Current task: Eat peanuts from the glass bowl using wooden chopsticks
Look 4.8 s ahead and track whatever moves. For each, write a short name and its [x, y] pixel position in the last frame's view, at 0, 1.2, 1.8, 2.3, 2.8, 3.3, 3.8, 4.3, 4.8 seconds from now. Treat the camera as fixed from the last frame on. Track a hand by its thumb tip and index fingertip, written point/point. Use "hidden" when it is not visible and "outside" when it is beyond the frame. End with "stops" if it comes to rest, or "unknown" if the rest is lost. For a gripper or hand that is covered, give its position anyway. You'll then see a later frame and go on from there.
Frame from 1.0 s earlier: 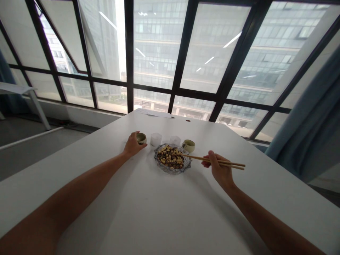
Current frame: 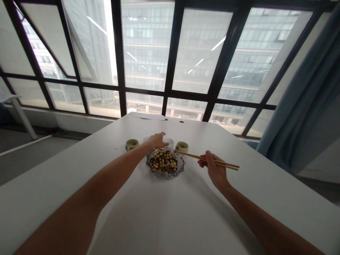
pair of wooden chopsticks: [207, 159] [199, 143] [189, 151] [198, 153] [197, 150] [194, 151] [197, 146] [200, 146] [197, 157]
left hand: [168, 144]/[165, 134] [168, 145]/[168, 132] [152, 139]/[151, 136] [137, 145]/[131, 136] [139, 146]/[132, 139] [139, 146]/[132, 139] [140, 150]/[134, 140] [140, 154]/[136, 140] [140, 153]/[136, 141]
right hand: [206, 151]/[200, 157] [194, 134]/[191, 145] [182, 144]/[182, 155] [186, 145]/[189, 159] [188, 142]/[187, 150] [185, 146]/[187, 153] [196, 135]/[193, 145] [197, 137]/[193, 145] [188, 152]/[187, 159]

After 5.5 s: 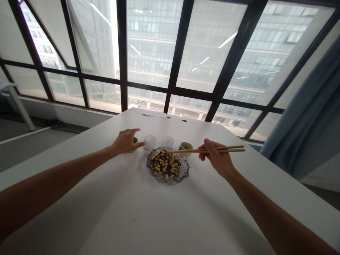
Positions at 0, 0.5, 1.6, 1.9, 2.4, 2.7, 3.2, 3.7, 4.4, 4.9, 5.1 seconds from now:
pair of wooden chopsticks: [207, 150] [210, 146] [214, 152] [204, 154] [209, 156] [198, 159] [200, 160] [203, 154] [199, 157] stops
small translucent plastic cup: [167, 142] [167, 142] [173, 137] [175, 139] [169, 141] stops
left hand: [144, 143]/[141, 130] [150, 144]/[158, 134] [169, 143]/[176, 132] [173, 145]/[178, 132] [170, 144]/[168, 133] [161, 143]/[160, 139] [141, 146]/[139, 138] [140, 143]/[133, 134] stops
right hand: [203, 138]/[199, 150] [211, 135]/[204, 145] [209, 143]/[205, 152] [196, 149]/[195, 152] [205, 140]/[202, 159] [186, 154]/[187, 163] [190, 149]/[191, 163] [194, 147]/[194, 155] [191, 149]/[192, 158] [188, 153]/[190, 162] [189, 152]/[191, 161]

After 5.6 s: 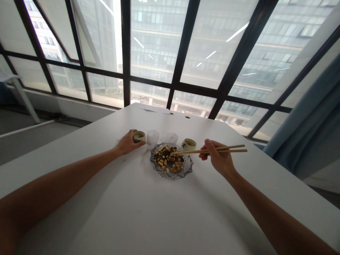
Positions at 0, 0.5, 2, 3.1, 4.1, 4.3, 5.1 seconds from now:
pair of wooden chopsticks: [211, 150] [207, 158] [210, 162] [208, 167] [209, 163] [210, 160] [207, 154]
small translucent plastic cup: [172, 138] [172, 138] [172, 138] [172, 138] [172, 138] [172, 138] [179, 134]
left hand: [145, 142]/[137, 131] [145, 142]/[138, 131] [144, 145]/[142, 131] [144, 140]/[135, 130] [156, 140]/[157, 126] [164, 137]/[159, 126] [178, 140]/[183, 125]
right hand: [204, 139]/[201, 150] [195, 150]/[198, 160] [197, 156]/[198, 163] [193, 161]/[194, 165] [195, 157]/[199, 163] [197, 154]/[200, 160] [196, 152]/[196, 151]

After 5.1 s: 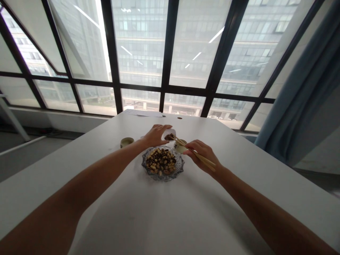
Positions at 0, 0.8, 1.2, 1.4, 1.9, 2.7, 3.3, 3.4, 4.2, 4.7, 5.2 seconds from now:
pair of wooden chopsticks: [194, 153] [190, 157] [196, 150] [192, 154] [192, 153] [196, 148] [194, 145] [194, 145] [196, 155] [197, 152] [199, 147]
small translucent plastic cup: [147, 143] [147, 143] [147, 143] [147, 143] [147, 143] [147, 143] [147, 143] [147, 143] [147, 143] [147, 143] [150, 136]
small translucent plastic cup: [169, 136] [164, 141] stops
left hand: [169, 142]/[172, 128] [151, 142]/[148, 136] [134, 145]/[127, 136] [134, 146]/[126, 137] [134, 146]/[127, 137] [135, 147]/[126, 138] [136, 150]/[131, 136] [135, 150]/[131, 136] [133, 144]/[123, 138] [146, 142]/[142, 131] [148, 142]/[154, 129]
right hand: [184, 152]/[185, 151] [180, 152]/[182, 162] [186, 143]/[185, 153] [182, 148]/[184, 158] [181, 148]/[184, 158] [188, 140]/[186, 148] [194, 133]/[191, 144] [193, 133]/[191, 144] [184, 149]/[185, 157] [186, 147]/[189, 157] [190, 141]/[187, 149]

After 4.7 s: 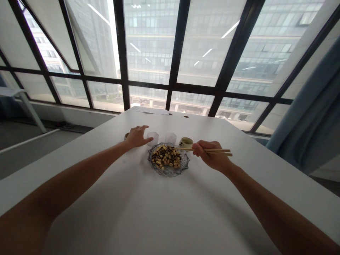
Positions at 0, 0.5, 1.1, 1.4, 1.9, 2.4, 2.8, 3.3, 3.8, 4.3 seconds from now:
pair of wooden chopsticks: [203, 150] [205, 146] [215, 139] [216, 139] [219, 139] [220, 138] [209, 146] [197, 153] [195, 155] [196, 157]
left hand: [152, 138]/[149, 127] [154, 138]/[160, 126] [162, 138]/[158, 127] [189, 148]/[185, 134] [190, 151]/[194, 138] [189, 151]/[189, 140] [166, 136]/[166, 130] [142, 136]/[138, 133] [140, 136]/[133, 131] [141, 137]/[134, 131]
right hand: [193, 144]/[194, 155] [197, 139]/[193, 146] [206, 132]/[204, 141] [209, 131]/[210, 143] [207, 132]/[211, 144] [212, 128]/[212, 142] [196, 140]/[198, 151] [187, 147]/[189, 157] [183, 150]/[185, 158] [183, 152]/[187, 162]

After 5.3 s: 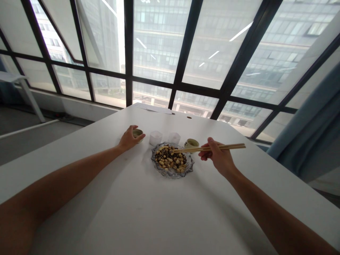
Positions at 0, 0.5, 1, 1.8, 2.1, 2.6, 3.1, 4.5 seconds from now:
pair of wooden chopsticks: [209, 148] [211, 157] [218, 148] [234, 140] [232, 144] [229, 144] [221, 152] [208, 153]
left hand: [144, 135]/[138, 128] [148, 141]/[144, 129] [146, 138]/[140, 127] [197, 152]/[191, 140] [194, 153]/[196, 139] [197, 154]/[195, 141] [179, 138]/[178, 130] [144, 139]/[137, 129]
right hand: [208, 136]/[202, 147] [200, 149]/[200, 159] [211, 138]/[205, 147] [231, 129]/[224, 139] [225, 135]/[222, 147] [221, 136]/[220, 148] [215, 136]/[213, 153] [196, 147]/[197, 156]

